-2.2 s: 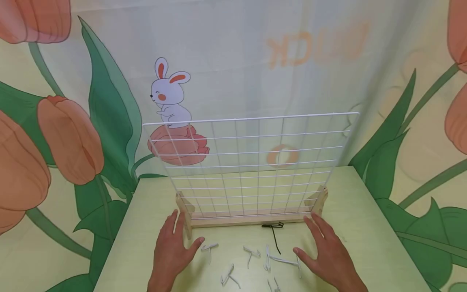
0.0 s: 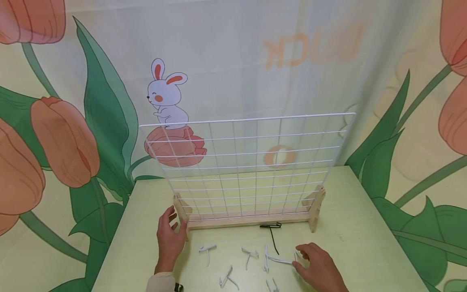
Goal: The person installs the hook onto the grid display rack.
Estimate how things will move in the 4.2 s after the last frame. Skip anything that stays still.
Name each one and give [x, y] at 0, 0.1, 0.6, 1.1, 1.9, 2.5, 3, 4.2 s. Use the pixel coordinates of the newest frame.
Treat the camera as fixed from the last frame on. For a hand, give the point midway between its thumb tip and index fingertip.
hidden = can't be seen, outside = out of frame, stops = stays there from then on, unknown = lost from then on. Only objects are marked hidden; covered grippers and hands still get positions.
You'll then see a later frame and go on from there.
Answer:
right hand: [289, 248] [289, 249] [290, 254] [291, 255] [292, 255] [296, 254] [297, 249] [296, 239]

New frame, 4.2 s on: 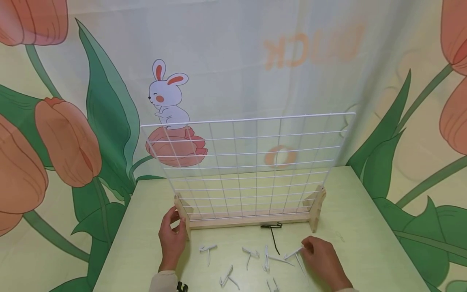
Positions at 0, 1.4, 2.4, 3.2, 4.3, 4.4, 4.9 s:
white metal display hook: [296, 255] [295, 254] [295, 254] [297, 252] [301, 235] [302, 234] [302, 224]
right hand: [297, 239] [292, 251] [292, 253] [296, 247] [301, 228] [301, 227] [305, 217]

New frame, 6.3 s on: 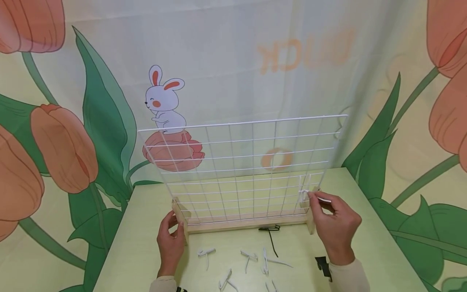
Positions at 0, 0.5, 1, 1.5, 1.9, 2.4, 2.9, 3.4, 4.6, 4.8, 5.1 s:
white metal display hook: [305, 191] [311, 179] [318, 172] [323, 163] [325, 159] [324, 162] stops
right hand: [307, 190] [311, 180] [319, 173] [324, 166] [325, 162] [322, 165] [321, 169] [323, 174] [291, 214] [285, 220] [277, 226]

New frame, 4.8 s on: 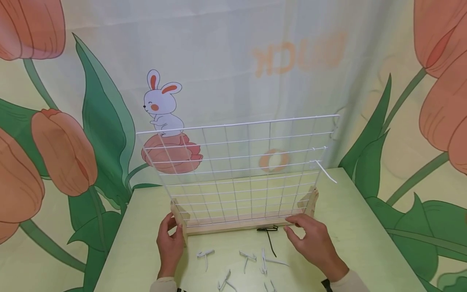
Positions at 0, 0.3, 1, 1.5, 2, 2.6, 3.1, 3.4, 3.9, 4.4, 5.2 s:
white metal display hook: [268, 261] [268, 261] [268, 261] [268, 261] [268, 261] [266, 261] [266, 261] [266, 261] [265, 259] [264, 254] [266, 242]
right hand: [282, 219] [275, 226] [268, 239] [267, 246] [267, 252] [267, 253] [267, 253] [266, 253] [266, 251] [267, 245] [268, 237]

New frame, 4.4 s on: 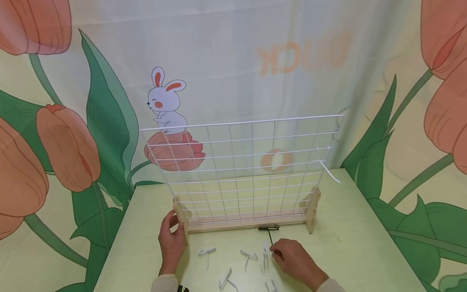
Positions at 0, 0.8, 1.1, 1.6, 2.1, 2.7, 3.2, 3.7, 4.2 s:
white metal display hook: [266, 253] [268, 241] [272, 233] [273, 227] [275, 220] [277, 212] [283, 199] [285, 189] [285, 176]
right hand: [268, 244] [270, 236] [273, 230] [275, 222] [276, 216] [280, 208] [286, 199] [288, 188] [289, 176]

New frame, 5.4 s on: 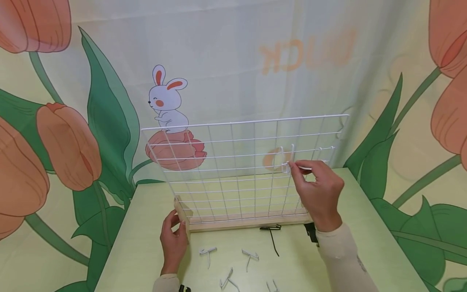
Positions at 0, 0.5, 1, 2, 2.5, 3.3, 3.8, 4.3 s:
right hand: [289, 162] [285, 166] [283, 171] [286, 176] [286, 189] [274, 211] [272, 215] [269, 221]

